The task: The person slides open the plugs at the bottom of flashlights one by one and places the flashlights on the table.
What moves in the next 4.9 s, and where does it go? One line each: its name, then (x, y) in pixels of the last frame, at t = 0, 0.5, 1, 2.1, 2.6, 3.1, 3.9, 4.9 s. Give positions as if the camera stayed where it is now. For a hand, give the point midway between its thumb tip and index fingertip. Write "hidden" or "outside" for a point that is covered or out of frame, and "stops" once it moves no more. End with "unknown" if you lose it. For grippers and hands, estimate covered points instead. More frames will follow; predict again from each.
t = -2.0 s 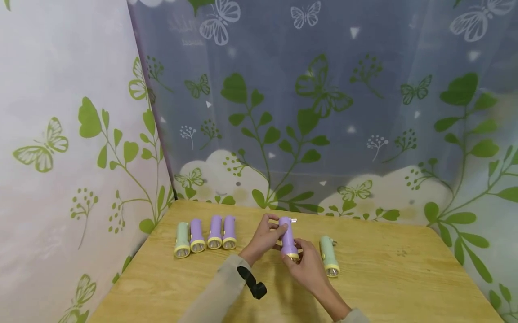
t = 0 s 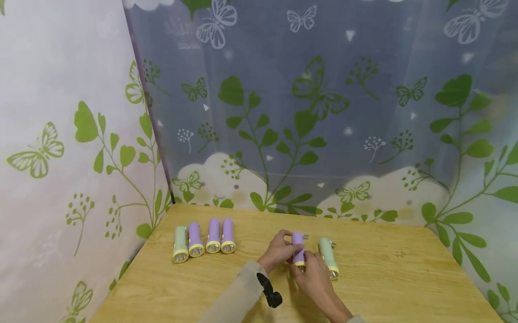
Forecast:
left hand: (296, 236) (295, 236) (298, 238) (299, 240) (300, 240) (295, 235) (255, 229) (214, 234)
right hand: (296, 254) (294, 254) (296, 256) (298, 258) (299, 258) (303, 244) (281, 225) (241, 234)

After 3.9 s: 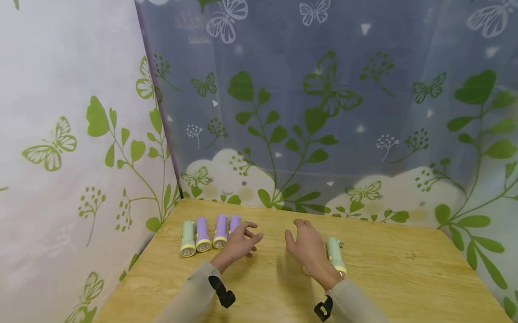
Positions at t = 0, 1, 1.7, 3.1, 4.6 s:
purple flashlight with yellow rim: (235, 224) (235, 224) (235, 230) (239, 232) (259, 222)
left hand: (262, 226) (221, 230) (211, 237) (214, 239) (243, 223)
right hand: (288, 223) (248, 231) (237, 233) (242, 236) (261, 227)

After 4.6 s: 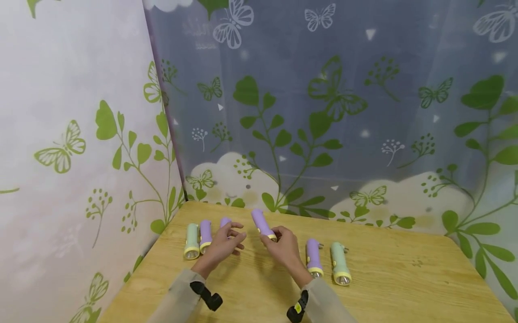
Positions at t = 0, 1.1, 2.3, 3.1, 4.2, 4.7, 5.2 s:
purple flashlight with yellow rim: (263, 225) (265, 229) (266, 232) (266, 235) (266, 237) stops
left hand: (246, 226) (252, 218) (259, 216) (260, 218) (261, 219) stops
right hand: (265, 230) (266, 234) (268, 239) (267, 243) (266, 246) stops

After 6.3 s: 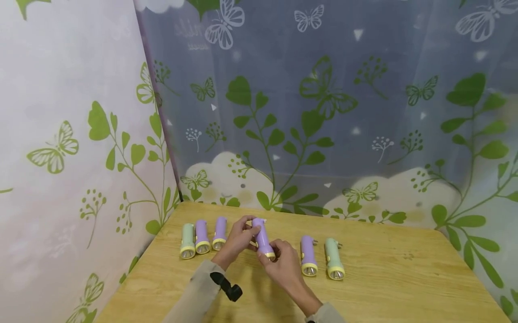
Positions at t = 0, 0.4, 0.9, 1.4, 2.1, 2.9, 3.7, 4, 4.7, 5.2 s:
purple flashlight with yellow rim: (262, 239) (262, 239) (263, 238) (263, 239) (264, 239) (268, 240) (271, 242) (272, 244) (275, 246) (277, 248)
left hand: (259, 219) (260, 219) (260, 220) (260, 220) (262, 220) (264, 221) (267, 224) (270, 226) (274, 230) (275, 232)
right hand: (262, 247) (263, 247) (262, 247) (262, 248) (263, 248) (267, 248) (269, 249) (271, 251) (273, 252) (275, 252)

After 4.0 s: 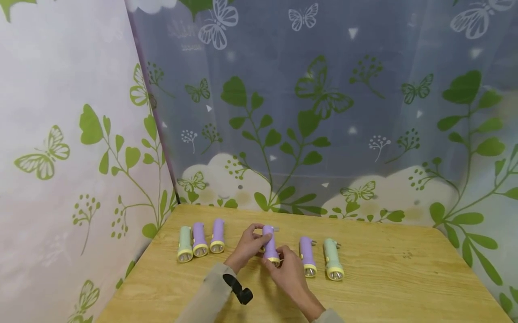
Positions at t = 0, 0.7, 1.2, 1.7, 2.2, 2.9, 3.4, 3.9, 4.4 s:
purple flashlight with yellow rim: (270, 245) (273, 248) (275, 249) (275, 248) (277, 248) stops
left hand: (268, 227) (272, 231) (273, 233) (274, 234) (276, 234) stops
right hand: (269, 252) (272, 253) (273, 253) (273, 254) (274, 255) (276, 255) stops

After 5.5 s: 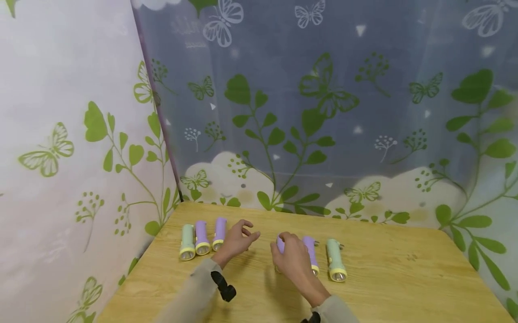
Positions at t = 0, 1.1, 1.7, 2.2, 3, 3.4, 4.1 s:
left hand: (257, 226) (208, 236) (199, 241) (197, 243) (199, 244) (205, 242) (216, 236)
right hand: (274, 236) (233, 236) (227, 241) (220, 239) (216, 242) (219, 239) (225, 238)

